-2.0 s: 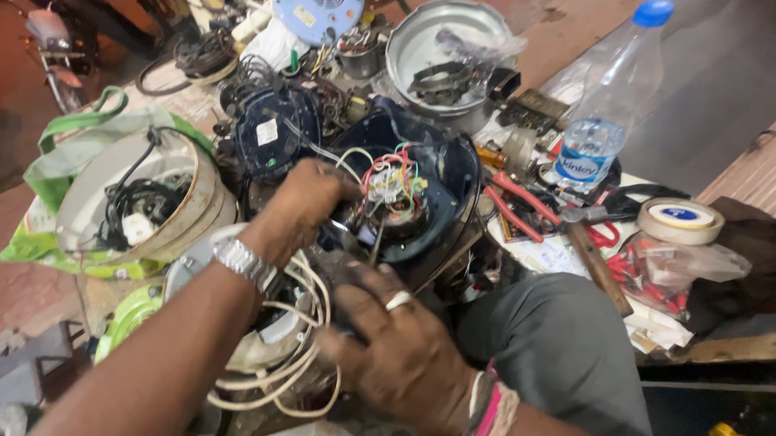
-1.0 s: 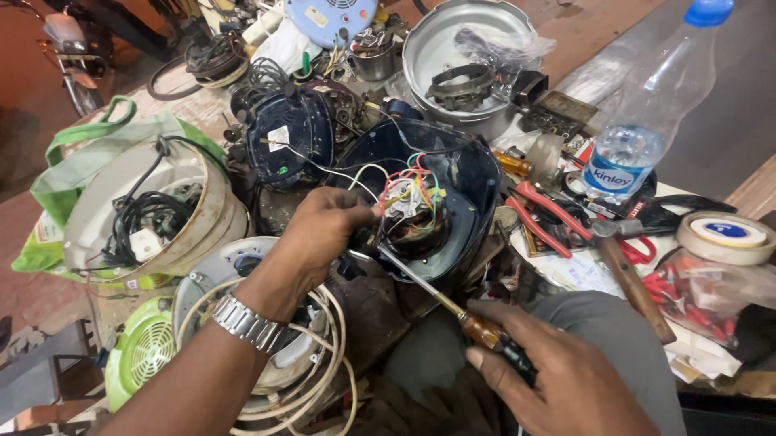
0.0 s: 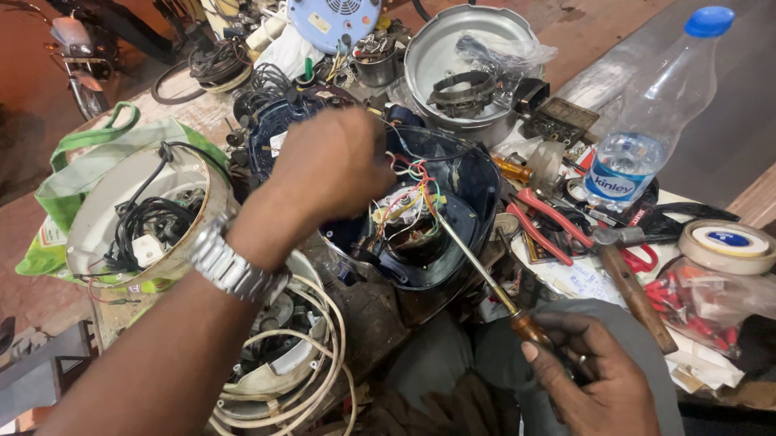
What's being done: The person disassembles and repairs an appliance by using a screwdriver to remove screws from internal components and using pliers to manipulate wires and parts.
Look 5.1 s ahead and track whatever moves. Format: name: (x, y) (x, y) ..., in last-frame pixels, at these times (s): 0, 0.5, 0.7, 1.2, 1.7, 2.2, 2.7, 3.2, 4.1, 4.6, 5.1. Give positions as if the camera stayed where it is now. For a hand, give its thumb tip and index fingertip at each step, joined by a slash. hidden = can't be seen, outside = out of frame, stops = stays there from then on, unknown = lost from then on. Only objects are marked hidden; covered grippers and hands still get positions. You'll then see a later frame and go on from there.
screwdriver with amber and black handle: (517, 317) (502, 325) (504, 326) (508, 312) (480, 268) (413, 298) (389, 303) (456, 294) (451, 291) (404, 299) (537, 186)
left hand: (375, 169)/(367, 161) (375, 142)/(366, 131) (378, 168)/(343, 160) (381, 210)/(365, 193) (376, 209)/(363, 201) (373, 202)/(360, 201) (368, 202)/(341, 207) (383, 201)/(368, 210) (382, 195)/(367, 203) (376, 195)/(359, 200) (378, 202)/(362, 207)
right hand: (535, 356)/(542, 325) (517, 362)/(525, 332) (520, 360)/(526, 330) (539, 355)/(540, 312) (500, 287)/(496, 266) (464, 354)/(451, 318) (464, 344)/(439, 287) (484, 331)/(481, 296) (467, 321)/(458, 280) (453, 367)/(426, 308) (560, 184)/(555, 158)

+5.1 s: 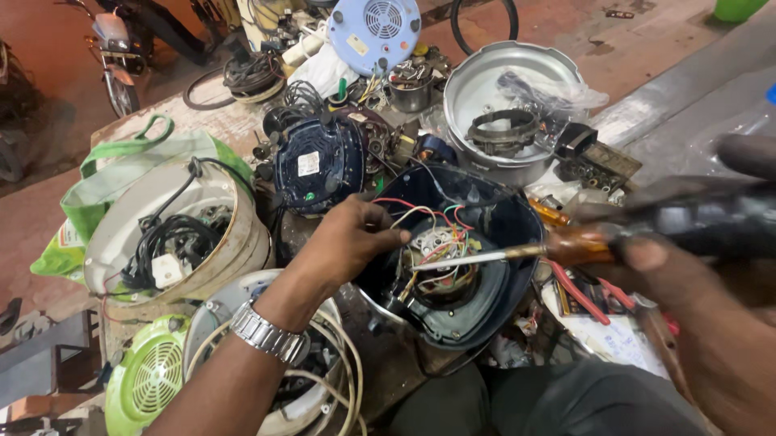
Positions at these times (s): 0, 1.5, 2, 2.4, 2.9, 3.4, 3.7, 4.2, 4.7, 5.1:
screwdriver with amber and black handle: (588, 242) (550, 280) (526, 269) (522, 270) (409, 318) (624, 376) (628, 370) (626, 379) (614, 379) (608, 384)
left hand: (407, 237)/(387, 239) (410, 256)/(393, 245) (409, 256)/(393, 244) (406, 260)/(391, 249) (397, 233)/(378, 218) (389, 162)/(381, 174) (374, 27)/(381, 41) (389, 155)/(378, 135) (419, 283)/(416, 261) (405, 266)/(390, 267)
right hand: (617, 246)/(610, 214) (568, 296)/(615, 215) (550, 288)/(572, 215) (545, 284)/(571, 233) (406, 429)/(399, 413) (665, 406)/(689, 375) (681, 399)/(702, 370) (668, 420)/(683, 390) (633, 393)/(654, 371) (631, 390)/(680, 354)

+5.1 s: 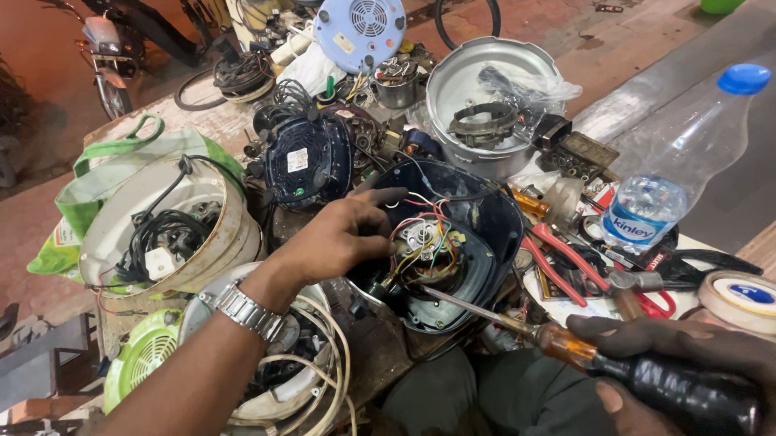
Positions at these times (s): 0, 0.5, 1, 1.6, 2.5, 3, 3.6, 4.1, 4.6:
screwdriver with amber and black handle: (580, 351) (504, 351) (367, 357) (451, 341) (577, 344) (583, 342) (570, 347) (571, 340) (571, 337)
dark blue mixer housing with motor and wires: (436, 246) (436, 244) (430, 254) (428, 224) (424, 216) (418, 232) (419, 234) (418, 233) (418, 225)
left hand: (395, 252)/(381, 253) (399, 248)/(391, 249) (382, 249)/(370, 257) (389, 220)/(377, 207) (466, 312)/(407, 272) (468, 319)/(419, 308) (466, 317)/(417, 311) (466, 316)/(416, 311) (468, 310)/(415, 301)
right hand: (601, 356)/(642, 320) (519, 384)/(564, 345) outside/(346, 415) outside/(472, 427) (597, 397)/(607, 333) (639, 393)/(614, 326) (628, 397)/(605, 347) (620, 380)/(597, 328) (605, 374)/(583, 328)

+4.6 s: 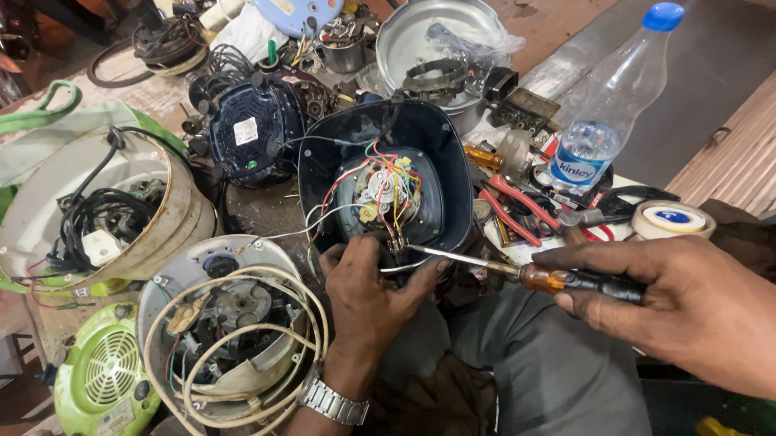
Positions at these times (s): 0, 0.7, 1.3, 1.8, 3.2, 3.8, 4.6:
screwdriver with amber and black handle: (536, 277) (562, 293) (535, 278) (524, 294) (535, 285) (533, 294) (546, 291)
left hand: (440, 264)/(388, 262) (440, 267)/(391, 249) (439, 269)/(388, 270) (438, 269)/(391, 256) (435, 271)/(386, 249) (434, 268)/(385, 253) (438, 265)/(388, 243)
right hand: (568, 305)/(546, 268) (590, 315)/(578, 281) (569, 288)/(560, 268) (552, 320)/(540, 274) (573, 303)/(557, 278) (556, 325)/(547, 290) (566, 326)/(570, 294)

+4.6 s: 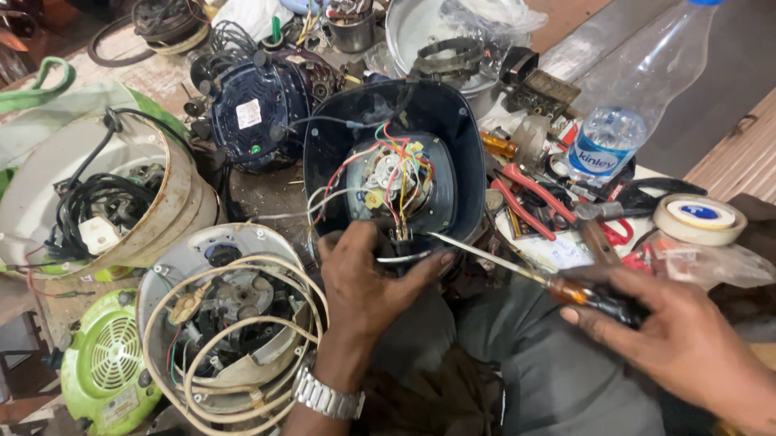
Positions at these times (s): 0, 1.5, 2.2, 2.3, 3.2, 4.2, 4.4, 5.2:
screwdriver with amber and black handle: (558, 288) (649, 230) stops
red-handled pliers: (525, 196) (513, 182) (608, 228) (578, 243) (459, 234) (449, 237) (452, 239) (454, 250)
dark blue mixer housing with motor and wires: (394, 170) (382, 151) (387, 162) stops
left hand: (443, 259)/(392, 234) (393, 252)/(370, 199) (353, 268)/(338, 209) (364, 231)/(338, 202) (378, 181)/(377, 185) (383, 177)/(382, 187) (382, 178)/(381, 186) (405, 240)/(351, 196)
right hand: (578, 325)/(584, 291) (537, 214)/(536, 201) (623, 298)/(615, 273) (603, 309)/(596, 287) (504, 291)/(487, 259) (498, 292)/(474, 264) (491, 296)/(467, 263) (482, 308)/(470, 282)

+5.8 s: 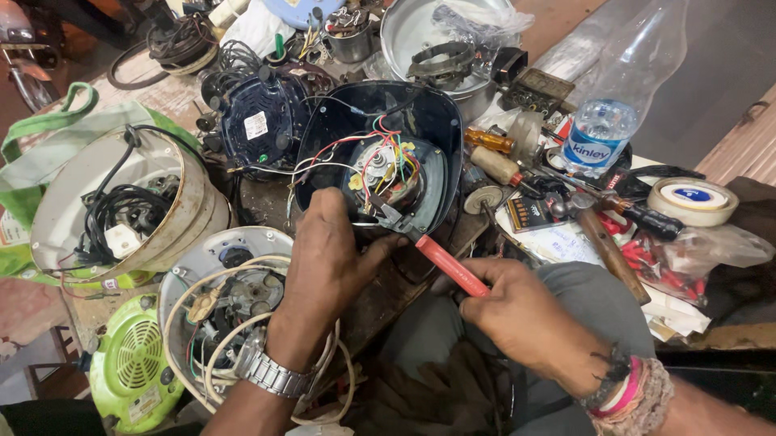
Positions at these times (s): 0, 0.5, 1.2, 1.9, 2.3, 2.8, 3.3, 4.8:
red-handled pliers: (434, 252) (440, 245) (568, 207) stops
black spool-shaped part with spring: hidden hidden hidden outside outside (87, 314) (339, 310) (395, 312)
left hand: (397, 242)/(345, 208) (388, 244)/(348, 201) outside/(132, 352) outside/(103, 330) outside/(96, 302) outside/(65, 268) (339, 341)/(329, 292) (345, 315)/(399, 299)
right hand: (464, 308)/(447, 279) (472, 311)/(453, 272) (597, 241)/(598, 208) (556, 254)/(551, 220) (554, 256)/(553, 225) (554, 257)/(554, 226) (549, 258)/(551, 222) (559, 256)/(555, 224)

